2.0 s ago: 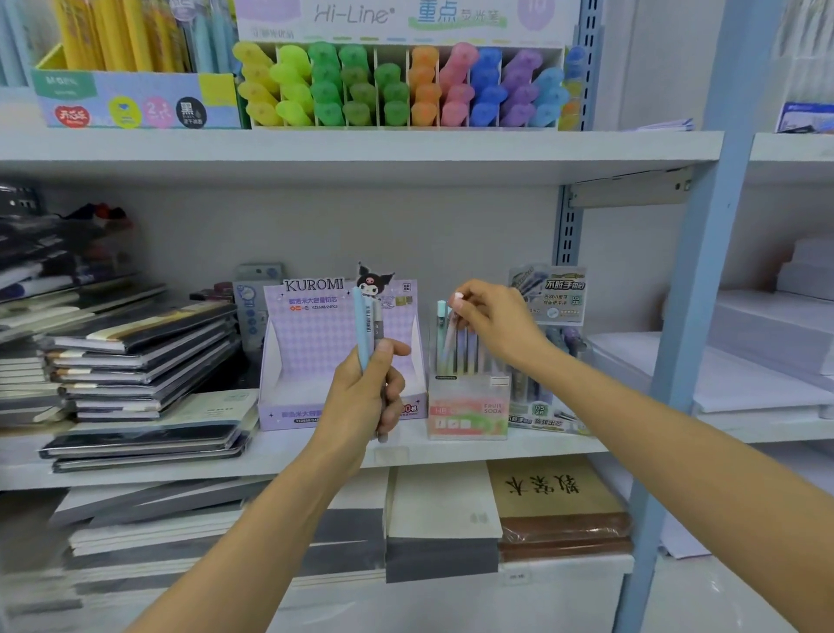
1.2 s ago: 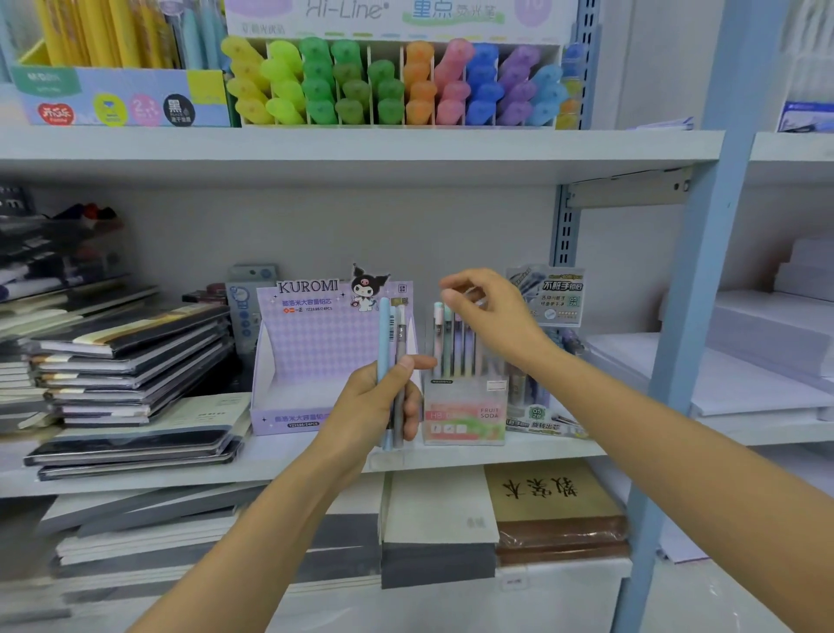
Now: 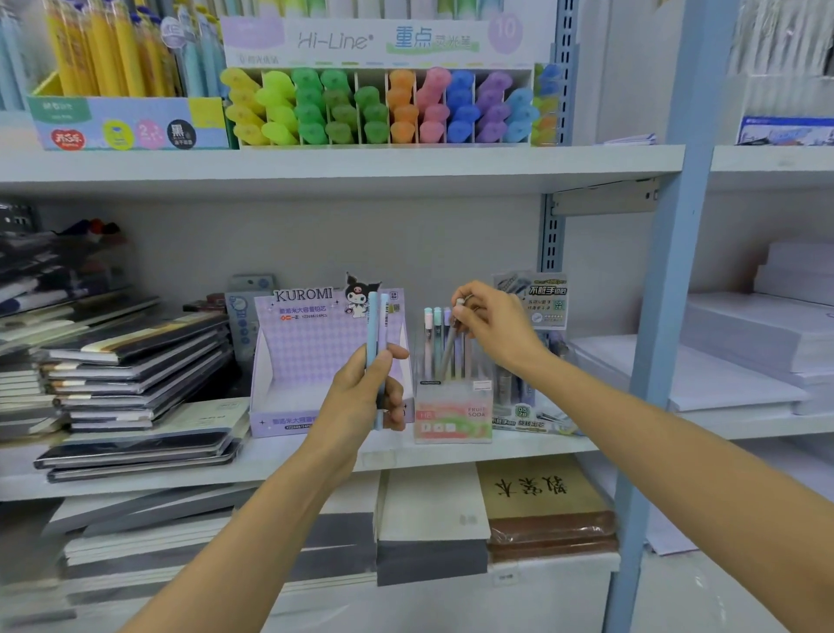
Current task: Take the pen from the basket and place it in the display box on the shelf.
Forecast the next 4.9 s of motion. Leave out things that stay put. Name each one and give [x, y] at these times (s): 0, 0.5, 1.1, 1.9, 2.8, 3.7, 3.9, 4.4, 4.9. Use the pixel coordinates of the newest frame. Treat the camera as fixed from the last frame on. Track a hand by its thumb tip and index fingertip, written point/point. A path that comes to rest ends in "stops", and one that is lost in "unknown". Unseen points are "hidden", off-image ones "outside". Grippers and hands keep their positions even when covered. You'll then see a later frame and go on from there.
blue and lavender pen: [382, 352] [395, 356] [412, 359] [436, 386] [461, 342] [448, 349] [448, 349] hidden hidden
light blue pen: [371, 355] [384, 363] [402, 359] [385, 348] [397, 349] [409, 357] [415, 355] [406, 345] [474, 325]
left hand: [386, 349]/[407, 354] [396, 361]/[415, 372] [411, 356]/[432, 367] [418, 359]/[420, 368] [392, 358]/[409, 363] [401, 366]/[408, 364] [408, 362]/[408, 359] [393, 331]/[398, 320] [457, 369]/[449, 337]
right hand: [459, 308]/[454, 309] [441, 319]/[442, 315] [429, 310]/[422, 307] [429, 326]/[414, 321] [470, 309]/[470, 309] [452, 297]/[443, 294] [453, 311]/[440, 312] [457, 362]/[442, 358] [483, 286]/[474, 282]

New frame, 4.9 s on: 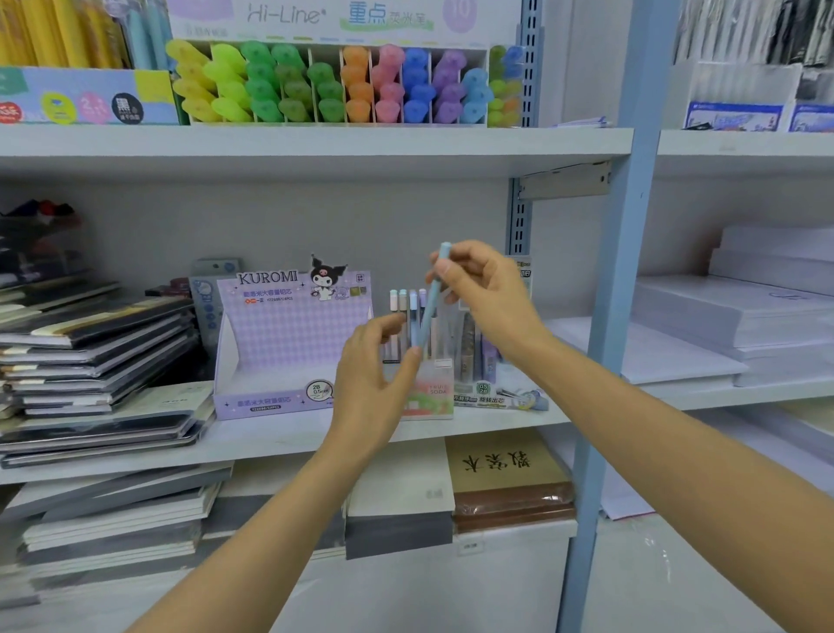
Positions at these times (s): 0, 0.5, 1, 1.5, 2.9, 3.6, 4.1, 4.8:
light blue pen: [431, 303] [428, 332] stops
grey pen: hidden hidden hidden hidden hidden outside [417, 606] [448, 332]
pale pink pen: hidden hidden hidden hidden hidden outside outside [378, 387]
purple pen: hidden hidden hidden hidden hidden outside outside [370, 383]
purple and yellow pen: hidden hidden hidden hidden hidden outside outside [347, 405]
left hand: [415, 346]/[409, 316] [408, 405]/[413, 354] [410, 402]/[411, 353] [367, 482]/[362, 446] outside outside outside [375, 383]/[392, 412]
right hand: [441, 266]/[432, 261] [429, 302]/[430, 300] [425, 303]/[423, 291] [376, 457]/[366, 452] outside outside [420, 579]/[412, 583] [496, 290]/[488, 285]

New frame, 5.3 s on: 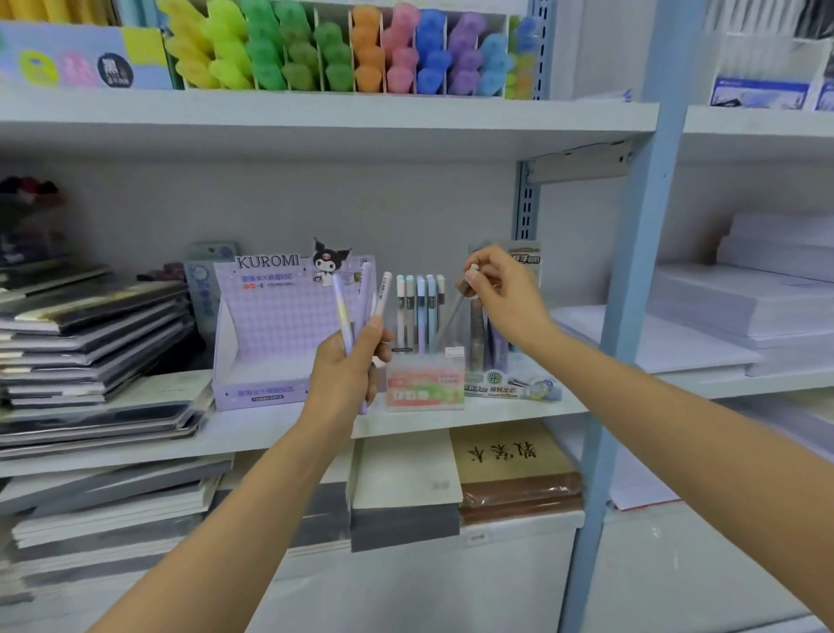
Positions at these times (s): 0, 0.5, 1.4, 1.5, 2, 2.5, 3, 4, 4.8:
pale pink pen: [377, 324] [381, 314] [394, 306] [388, 298] [374, 328] [410, 281] [406, 318] [396, 318] [396, 318]
blue and lavender pen: hidden hidden [357, 318] [330, 317] [317, 296] [333, 308] [344, 315] [379, 294] [388, 347]
purple pen: [362, 322] [366, 314] [351, 317] [323, 315] [309, 298] [324, 310] [336, 316] [331, 318] [351, 306]
purple and yellow pen: [348, 337] [351, 326] [339, 329] [316, 329] [302, 313] [316, 317] [326, 326] [319, 331] [332, 319]
left hand: [372, 315]/[392, 341] [375, 310]/[394, 330] [371, 309]/[387, 332] [359, 309]/[370, 324] [356, 293]/[361, 295] [331, 297]/[362, 304] [344, 307]/[368, 320] [346, 309]/[364, 319] [379, 313]/[382, 313]
right hand: [474, 270]/[467, 271] [449, 275]/[446, 276] [418, 261]/[413, 258] [428, 260]/[424, 257] [390, 301]/[384, 306] [443, 220]/[433, 226] [412, 278]/[408, 284] [420, 255]/[417, 256] [380, 275]/[371, 274]

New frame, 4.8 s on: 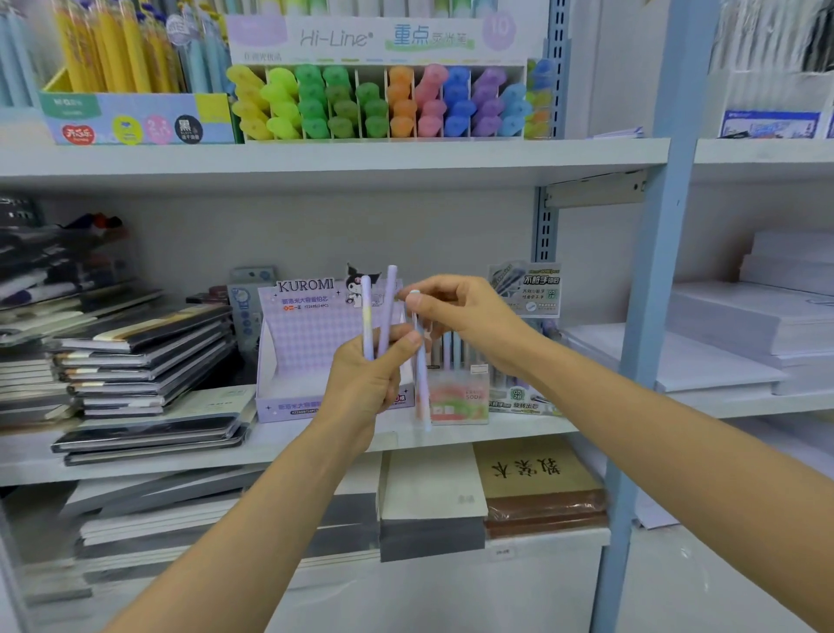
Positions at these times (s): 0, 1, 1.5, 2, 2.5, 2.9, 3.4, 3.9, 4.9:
blue and lavender pen: [421, 365] [441, 332] [437, 337] [437, 337] hidden hidden hidden hidden hidden
purple pen: [386, 328] [400, 331] [409, 334] [413, 326] [452, 365] [472, 298] [454, 333] stops
purple and yellow pen: [367, 339] [371, 348] [377, 351] [360, 349] [392, 336] [390, 340] [402, 342] [408, 346] [446, 361]
left hand: [411, 334]/[412, 333] [402, 337]/[411, 340] [410, 341]/[414, 344] [400, 336]/[401, 335] [433, 335]/[434, 340] [391, 339]/[414, 348] [409, 343]/[422, 345] [415, 354]/[418, 352] [444, 334]/[450, 315]
right hand: [412, 299]/[402, 298] [441, 297]/[441, 293] [444, 295]/[447, 305] [456, 294]/[452, 291] [422, 309]/[411, 311] [493, 251]/[494, 257] [458, 298]/[459, 302] [451, 297]/[451, 295] [443, 305]/[430, 298]

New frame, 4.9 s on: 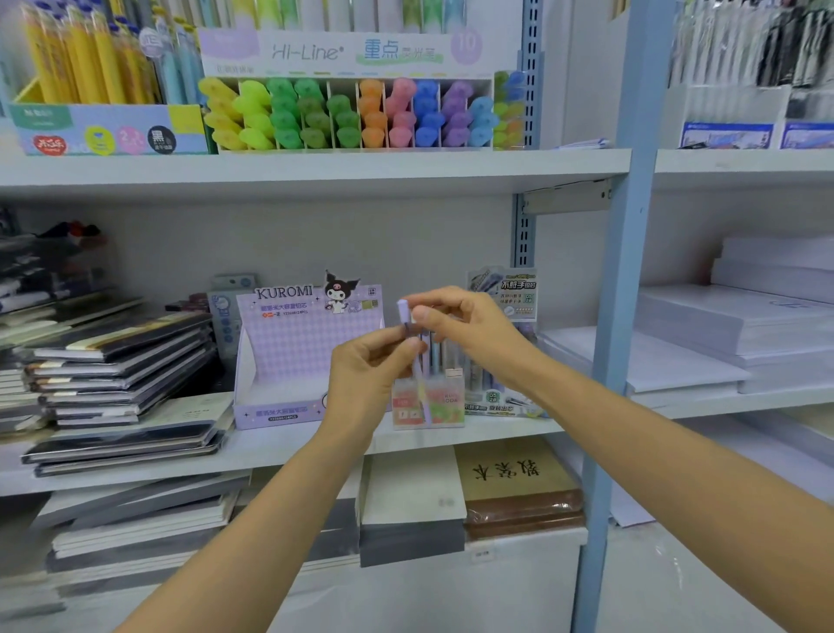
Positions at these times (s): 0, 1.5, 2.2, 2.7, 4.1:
purple and yellow pen: [417, 365] [424, 343] hidden hidden hidden
left hand: [416, 339]/[420, 320] [430, 416]/[420, 355] outside outside outside
right hand: [415, 310]/[403, 304] [440, 336]/[436, 313] outside outside outside

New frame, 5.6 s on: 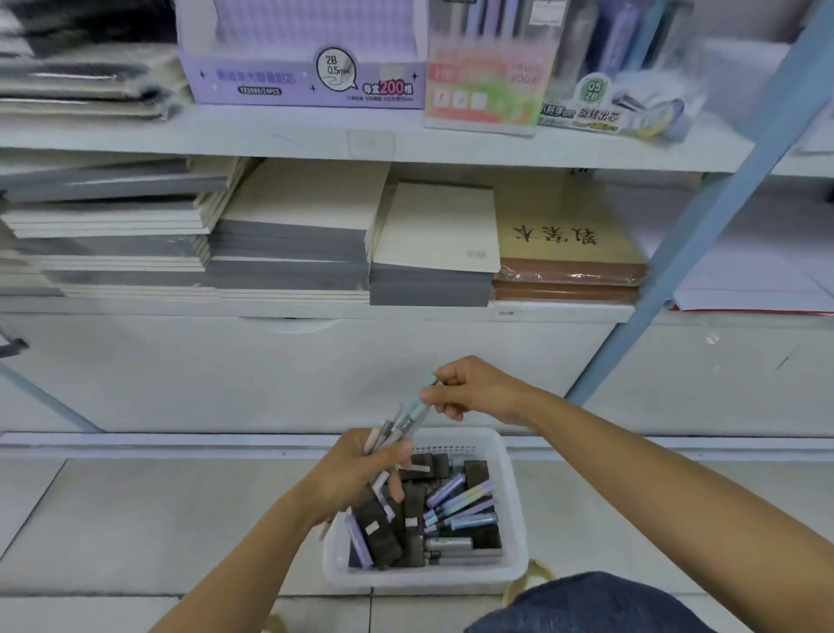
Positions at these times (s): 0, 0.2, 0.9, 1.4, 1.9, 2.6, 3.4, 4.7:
grey pen: [407, 426] [412, 384] [384, 329] [427, 236] outside outside hidden hidden
light blue pen: [401, 426] [365, 373] [317, 260] [377, 107] outside outside outside outside
bunch of grey and pink pens: [367, 457] [338, 431] [323, 353] [332, 231] [339, 16] [387, 4] outside outside
left hand: [412, 437]/[409, 467] [370, 378]/[388, 408] [364, 282]/[359, 310] [427, 173]/[406, 198] outside outside outside outside
right hand: [420, 395]/[428, 405] [432, 353]/[436, 360] [407, 357]/[391, 363] [395, 126]/[392, 107] outside outside outside outside

